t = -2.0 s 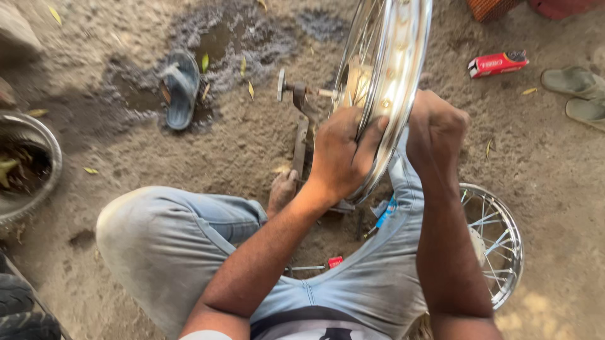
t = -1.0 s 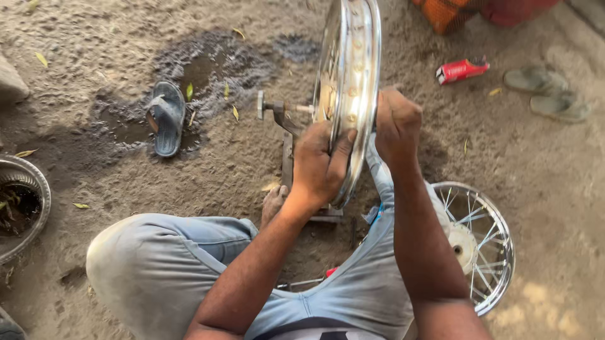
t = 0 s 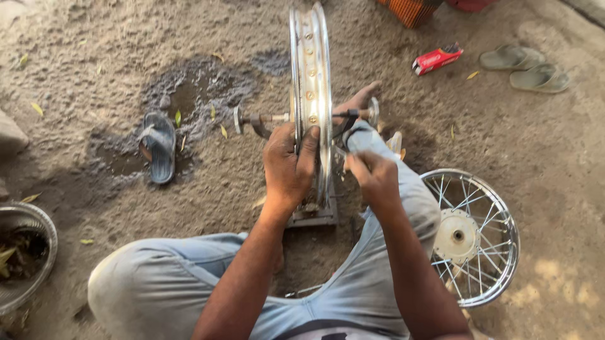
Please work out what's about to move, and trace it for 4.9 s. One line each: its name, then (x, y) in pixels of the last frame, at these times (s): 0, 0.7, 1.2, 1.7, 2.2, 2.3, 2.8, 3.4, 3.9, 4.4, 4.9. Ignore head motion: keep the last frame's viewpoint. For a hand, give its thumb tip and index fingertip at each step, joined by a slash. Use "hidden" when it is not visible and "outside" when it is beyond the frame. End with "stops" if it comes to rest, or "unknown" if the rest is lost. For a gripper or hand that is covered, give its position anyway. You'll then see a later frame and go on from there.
chrome spoked wheel: (311, 102) (305, 115) (300, 173) (287, 176) (291, 172) (291, 171) (288, 171) (286, 173) (288, 167) (289, 166) (283, 167)
small metal spoke wrench: (343, 154) (384, 196) (361, 198) (340, 200) (340, 200) (340, 200) (338, 199) (339, 200) (336, 199) stops
left hand: (315, 129)/(310, 129) (294, 211)/(302, 177) (267, 199)/(267, 178) (276, 212)/(274, 198) (294, 227)/(295, 204) (300, 222)/(297, 206) (301, 218)/(300, 209) (299, 220)/(298, 212) (294, 213)/(297, 207) (291, 210)/(279, 186) (296, 217)/(300, 202)
right hand: (354, 160)/(350, 167) (388, 203)/(380, 203) (341, 191)/(343, 197) (324, 204)/(332, 212) (323, 204)/(335, 214) (322, 204)/(337, 214) (322, 204)/(337, 214) (322, 204)/(336, 214) (320, 203)/(339, 214) (319, 203)/(336, 214) (318, 204)/(333, 213)

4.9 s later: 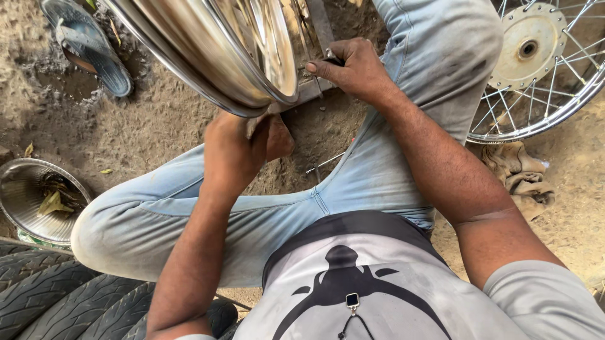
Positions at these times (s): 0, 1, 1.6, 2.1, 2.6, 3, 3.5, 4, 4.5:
chrome spoked wheel: (217, 45) (211, 50) (223, 31) outside outside outside outside outside outside
small metal spoke wrench: (330, 56) (326, 56) (318, 38) outside outside outside outside outside outside
left hand: (270, 114)/(264, 94) (264, 112)/(261, 104) (229, 95)/(213, 79) outside outside outside outside outside outside
right hand: (308, 70)/(334, 75) (306, 67)/(322, 69) (334, 43)/(327, 32) outside outside/(303, 11) outside outside outside outside

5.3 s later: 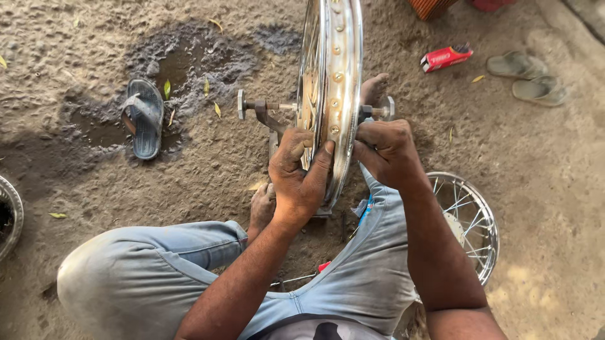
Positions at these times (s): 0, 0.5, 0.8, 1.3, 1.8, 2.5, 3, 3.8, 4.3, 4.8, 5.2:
chrome spoked wheel: (331, 94) (333, 93) (330, 89) (333, 92) (331, 118) (334, 91) (332, 89) (331, 90) (331, 90) (330, 88) (337, 90)
small metal spoke wrench: (369, 125) (371, 119) (375, 122) (378, 109) (366, 120) hidden hidden hidden hidden hidden (368, 137)
left hand: (328, 146)/(321, 149) (337, 130)/(330, 127) (341, 123)/(334, 121) (341, 123)/(330, 115) (329, 135)/(310, 100) (341, 136)/(331, 131) (346, 135)/(344, 132) (344, 131)/(340, 136) (345, 132)/(341, 132) (346, 132)/(339, 134) (339, 137)/(341, 125)
right hand: (348, 143)/(358, 146) (357, 125)/(377, 115) (367, 117)/(383, 126) (372, 111)/(389, 118) (373, 119)/(377, 120) (363, 121)/(363, 127) (372, 96)/(370, 114) (349, 170)/(365, 185) (370, 95)/(364, 105) (352, 107)/(364, 106) (358, 150)/(367, 140)

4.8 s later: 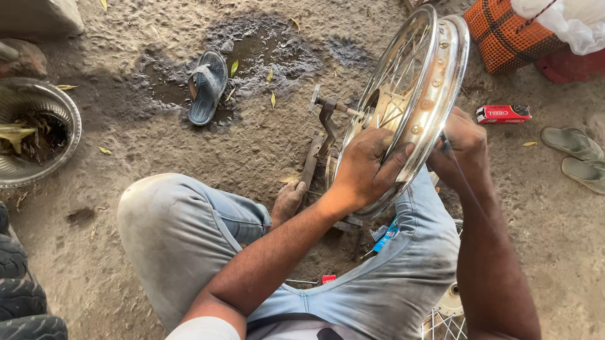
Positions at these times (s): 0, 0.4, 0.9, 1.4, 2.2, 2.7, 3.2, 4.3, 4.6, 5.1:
chrome spoked wheel: (406, 106) (414, 109) (403, 115) (408, 112) (400, 110) (371, 174) (334, 176) (395, 191) (391, 195) (389, 191)
small metal spoke wrench: hidden (422, 163) (403, 176) (410, 194) (404, 220) (385, 216) (366, 211) hidden hidden hidden
left hand: (409, 151)/(400, 151) (403, 153)/(406, 143) (393, 150)/(398, 140) (426, 99)/(421, 94) (317, 167)/(338, 149) (298, 188)/(306, 172) (304, 200)/(315, 185) (368, 212)/(363, 194) (356, 218)/(355, 199) (361, 205)/(360, 195)
right hand: (419, 130)/(430, 133) (409, 172)/(421, 166) (383, 189)/(404, 198) (417, 198)/(404, 215) (416, 219)/(404, 220) (392, 215)/(392, 215) (350, 207)/(361, 224) (368, 210)/(369, 205) (372, 208)/(371, 203) (371, 207)/(369, 207)

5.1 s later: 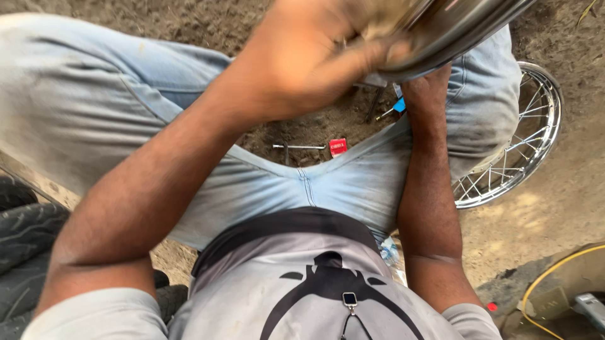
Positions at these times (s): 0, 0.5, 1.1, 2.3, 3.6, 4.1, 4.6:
chrome spoked wheel: (444, 30) (454, 26) (453, 32) (454, 31) outside outside outside
small metal spoke wrench: hidden hidden hidden hidden (399, 51) outside outside
left hand: (384, 64)/(384, 43) (381, 69)/outside (387, 72)/(393, 10) (392, 63)/(388, 33) (342, 34)/(342, 12) outside outside
right hand: (400, 53)/(397, 52) (386, 59)/(396, 56) (389, 58)/(395, 57) (390, 65)/(408, 52) (401, 49)/(403, 44) outside outside

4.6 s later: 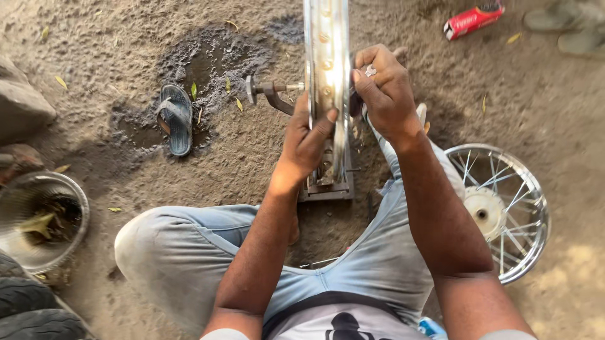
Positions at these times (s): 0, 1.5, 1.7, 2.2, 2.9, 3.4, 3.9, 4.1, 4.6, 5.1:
chrome spoked wheel: (327, 76) (328, 72) (328, 74) (327, 75) (334, 89) (332, 76) (334, 72) (330, 73) stops
small metal spoke wrench: (369, 72) hidden hidden (373, 98) hidden hidden hidden (374, 107) (376, 119) (376, 120)
left hand: (332, 110)/(333, 88) (336, 101)/(340, 93) (335, 108)/(341, 96) (337, 100)/(340, 106) (341, 118)/(323, 110) (344, 114)/(334, 110) (346, 113)/(337, 110) (345, 116)/(342, 119) (341, 116)/(342, 115) (337, 114)/(338, 112)
right hand: (358, 71)/(357, 77) (382, 103)/(378, 117) (363, 57)/(368, 71) (347, 111)/(369, 93) (381, 108)/(384, 104) (369, 122)/(351, 113) (366, 111)/(366, 104) (381, 105)/(381, 94) (388, 124)/(392, 120) (371, 126)/(370, 119)

